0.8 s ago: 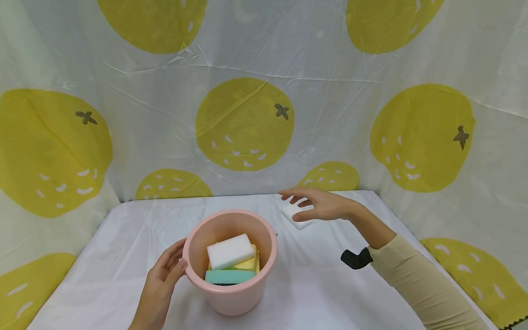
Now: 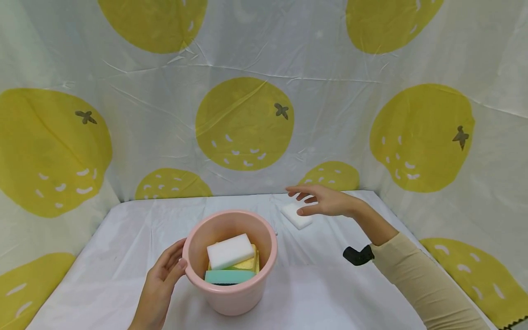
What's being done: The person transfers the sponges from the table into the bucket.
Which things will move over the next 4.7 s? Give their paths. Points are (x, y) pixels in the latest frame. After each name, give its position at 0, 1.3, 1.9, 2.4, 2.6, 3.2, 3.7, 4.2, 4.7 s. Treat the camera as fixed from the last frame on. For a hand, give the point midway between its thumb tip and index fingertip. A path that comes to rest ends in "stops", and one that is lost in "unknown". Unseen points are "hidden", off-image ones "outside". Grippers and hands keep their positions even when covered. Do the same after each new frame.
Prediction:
right hand: (296, 201) (304, 197) (307, 199) (307, 202) (307, 204) (303, 214) (302, 218) (303, 216) (303, 212)

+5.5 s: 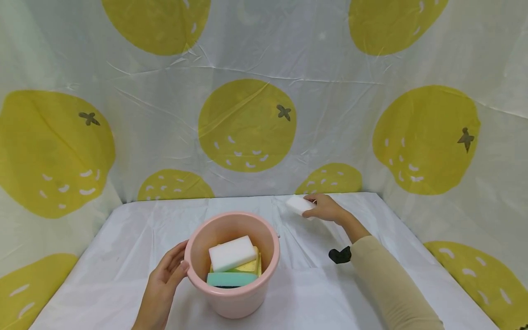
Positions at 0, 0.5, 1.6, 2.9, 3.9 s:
white rectangular sponge: (301, 205) (301, 202) (296, 198) (266, 204) (234, 229)
right hand: (309, 207) (308, 204) (303, 201) (272, 206) (240, 231)

